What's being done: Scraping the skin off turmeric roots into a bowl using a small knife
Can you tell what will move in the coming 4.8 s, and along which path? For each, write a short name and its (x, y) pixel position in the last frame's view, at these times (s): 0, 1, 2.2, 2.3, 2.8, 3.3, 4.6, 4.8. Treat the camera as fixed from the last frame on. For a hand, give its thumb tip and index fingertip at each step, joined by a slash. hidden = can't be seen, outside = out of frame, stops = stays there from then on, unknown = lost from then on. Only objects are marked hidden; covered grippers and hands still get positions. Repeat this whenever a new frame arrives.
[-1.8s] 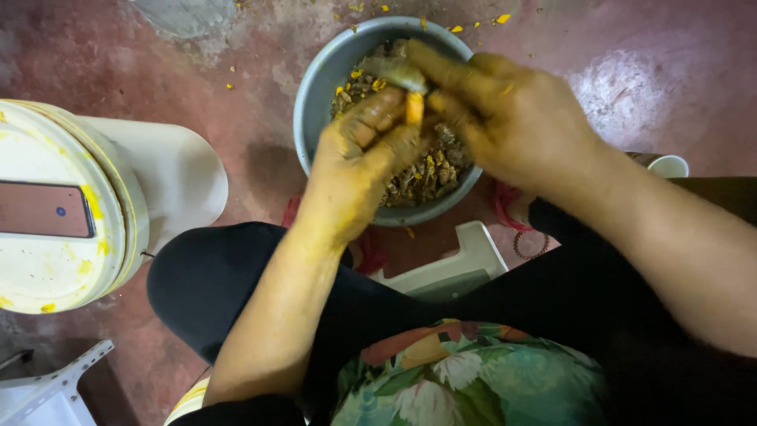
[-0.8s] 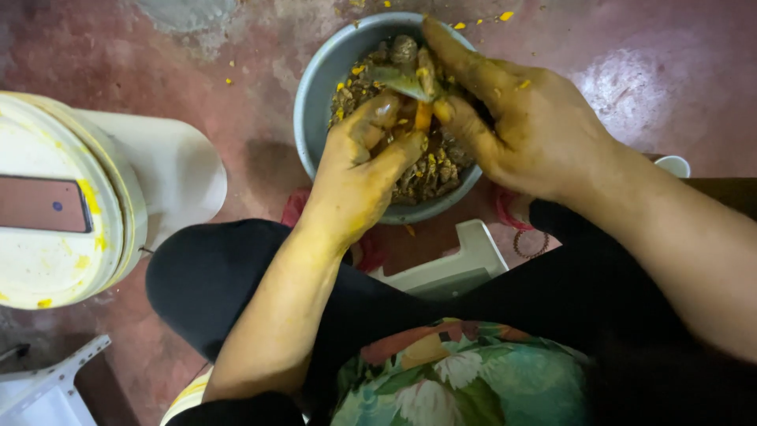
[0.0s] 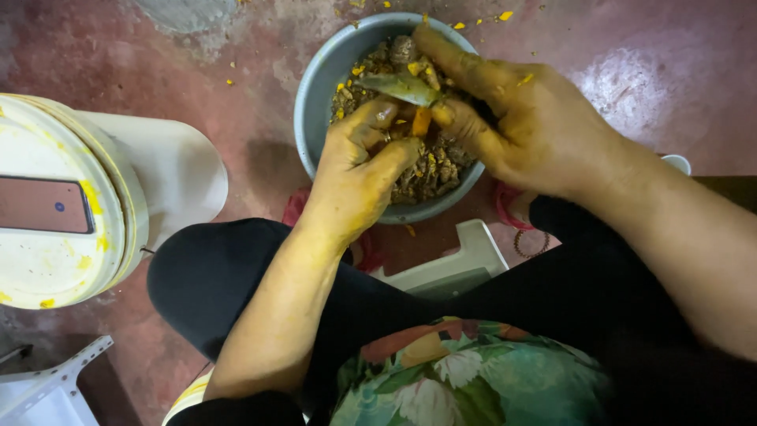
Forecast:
small knife: (408, 90) (395, 101) (418, 64) (415, 59) (402, 79) (431, 45) (404, 66) (401, 76)
slender turmeric root: (421, 118) (406, 91) (415, 114) (415, 114) (417, 113) (421, 108) (422, 133) (423, 134)
left hand: (417, 141)/(426, 124) (400, 113)/(405, 71) (410, 122)/(418, 91) (409, 119)/(422, 89) (408, 115)/(422, 93) (414, 119)/(425, 79) (408, 116)/(418, 92) (411, 115)/(415, 106)
right hand: (443, 109)/(422, 34) (430, 125)/(431, 25) (447, 96)/(431, 25) (446, 97)/(432, 23) (440, 107)/(428, 33) (455, 70)/(425, 68) (441, 96)/(428, 28) (439, 100)/(430, 34)

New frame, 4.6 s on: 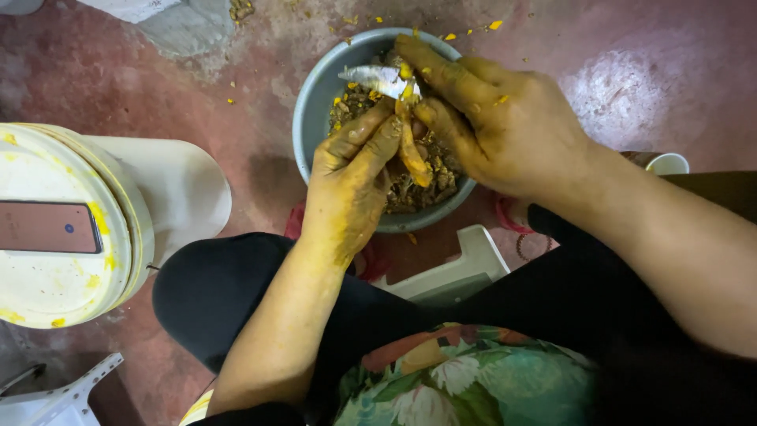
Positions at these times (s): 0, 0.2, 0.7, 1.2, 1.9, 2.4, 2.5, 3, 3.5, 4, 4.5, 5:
small knife: (388, 82) (385, 91) (392, 73) (403, 67) (446, 140) (555, 131) (570, 128) (491, 160) (505, 117) (415, 144) (386, 188) (373, 169)
thick turmeric root: hidden hidden hidden hidden hidden hidden hidden hidden (401, 115) (370, 128) (365, 139) (358, 141)
left hand: (394, 129)/(403, 106) (398, 128)/(401, 119) (395, 130)/(402, 100) (392, 141)/(409, 117) outside (437, 154)/(414, 119) (431, 152)/(416, 119) (455, 151)/(458, 120) (398, 101)/(418, 99) (347, 109)/(376, 84) (337, 113)/(360, 99) (336, 119)/(351, 118)
right hand: (425, 109)/(408, 46) (424, 112)/(411, 51) (422, 109)/(409, 54) (436, 97)/(413, 60) (481, 155)/(481, 153) (597, 152)/(587, 81) (606, 165)/(591, 82) (570, 233)/(560, 198) (547, 144)/(531, 100) (443, 172)/(417, 119) (403, 202)/(415, 187) (390, 185)/(403, 175)

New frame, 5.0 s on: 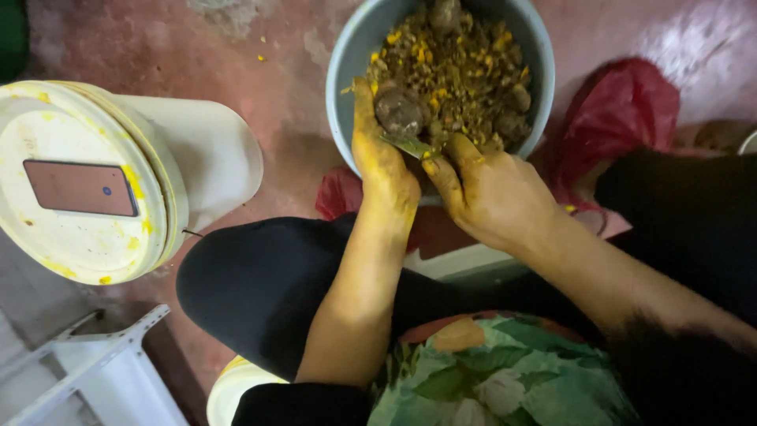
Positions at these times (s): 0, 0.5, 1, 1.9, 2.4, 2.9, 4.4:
small knife: (413, 146) (415, 138) (448, 131) (457, 139) (462, 88) (402, 137) (410, 109)
thick turmeric root: (397, 112) (406, 124) (407, 119) (393, 121) (386, 105) (392, 97) (387, 115)
left hand: (374, 87)/(390, 86) (376, 99)/(388, 96) (383, 87)/(390, 87) (368, 89)/(378, 102) (347, 70)/(385, 60) (362, 69)/(400, 67) (357, 84)/(376, 78)
right hand: (431, 165)/(447, 152) (434, 155)/(433, 149) (444, 128)/(438, 148) (454, 139)/(462, 148) (452, 107)/(445, 93) (434, 151)/(459, 149) (430, 131)/(437, 138)

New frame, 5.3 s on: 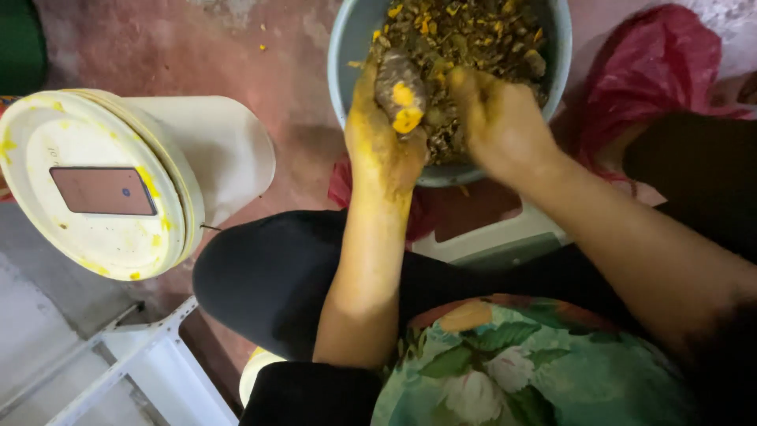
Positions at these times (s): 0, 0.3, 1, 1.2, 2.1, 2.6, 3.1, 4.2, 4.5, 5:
small knife: (442, 66) (391, 113) (384, 111) (396, 106) (404, 92) (459, 43) (388, 133) (456, 54) (391, 132) (423, 98)
thick turmeric root: (400, 92) (399, 92) (405, 87) (418, 87) (425, 106) (392, 101) (405, 94) (388, 124) (407, 105) (414, 106)
left hand: (372, 61)/(390, 54) (373, 62)/(392, 67) (393, 59)/(406, 68) (399, 68)/(409, 76) (394, 77)/(399, 67) (363, 71)/(382, 63) (380, 66)/(394, 71) (375, 83)/(384, 89) (383, 66)/(394, 57) (397, 82)/(391, 64)
right hand: (451, 81)/(461, 115) (421, 122)/(451, 118) (413, 120)/(440, 124) (425, 117)/(454, 116) (435, 106)/(463, 110) (475, 53)/(493, 116) (414, 133)/(457, 124) (484, 55)/(497, 97) (422, 133)/(453, 124) (445, 108)/(475, 111)

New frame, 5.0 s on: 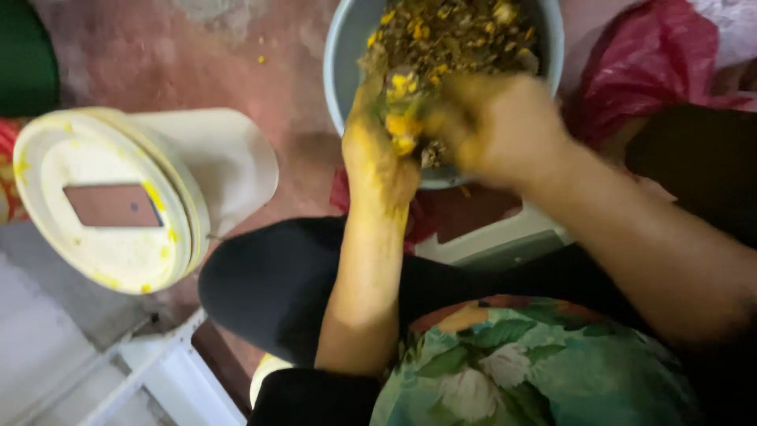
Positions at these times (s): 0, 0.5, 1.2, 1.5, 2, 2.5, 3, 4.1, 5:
small knife: (408, 104) (409, 85) (383, 141) (401, 103) (379, 137) (386, 113) (408, 96) (450, 56) (427, 43)
thick turmeric root: (401, 111) (397, 120) (400, 114) (401, 121) (394, 113) (414, 117) (376, 105) (342, 115) (369, 123)
left hand: (383, 89)/(377, 72) (377, 87)/(388, 82) (380, 88)/(385, 94) (381, 88)/(392, 89) (376, 89)/(384, 91) (392, 105)/(393, 87) (332, 77)/(365, 74) (302, 81)/(334, 94) (326, 95)/(348, 87)
right hand: (429, 112)/(460, 113) (433, 97)/(466, 106) (404, 143)/(457, 119) (428, 107)/(476, 100) (404, 129)/(453, 122) (415, 115)/(451, 110) (421, 106)/(451, 129) (454, 95)/(478, 130) (442, 64)/(466, 91)

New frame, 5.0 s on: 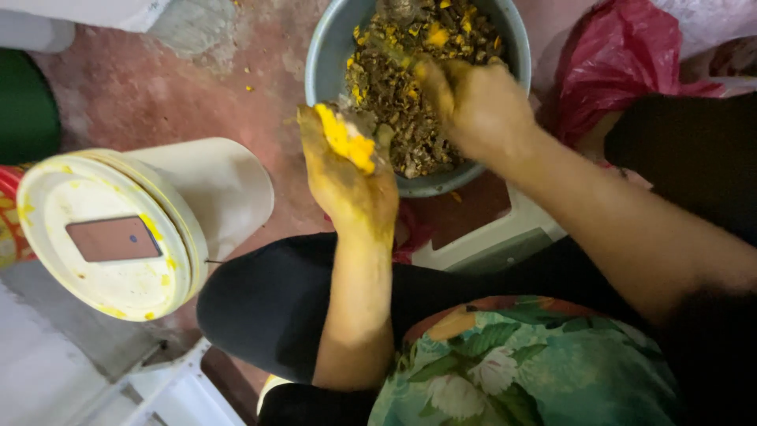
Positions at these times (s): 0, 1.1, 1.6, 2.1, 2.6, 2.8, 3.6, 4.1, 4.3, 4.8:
small knife: (400, 58) (349, 150) (387, 78) (366, 141) (356, 126) (362, 146) (396, 76) (364, 153) (361, 159) hidden
thick turmeric root: (349, 137) (365, 121) (361, 131) (376, 124) (363, 125) (372, 121) (391, 142) (358, 121) (364, 123) (396, 132)
left hand: (305, 113)/(327, 104) (332, 103)/(352, 111) (324, 104)/(345, 109) (346, 101)/(355, 96) (330, 91)/(347, 110) (346, 99)/(348, 88) (361, 103)/(367, 106) (327, 94)/(355, 88) (331, 91)/(362, 92) (373, 100)/(384, 115)
right hand: (414, 77)/(442, 100) (371, 158)/(418, 139) (419, 83)/(450, 113) (386, 144)/(430, 134) (389, 122)/(422, 131) (387, 148)/(423, 134) (414, 86)/(447, 107) (384, 158)/(421, 131) (377, 168)/(412, 133) (421, 58)/(441, 85)

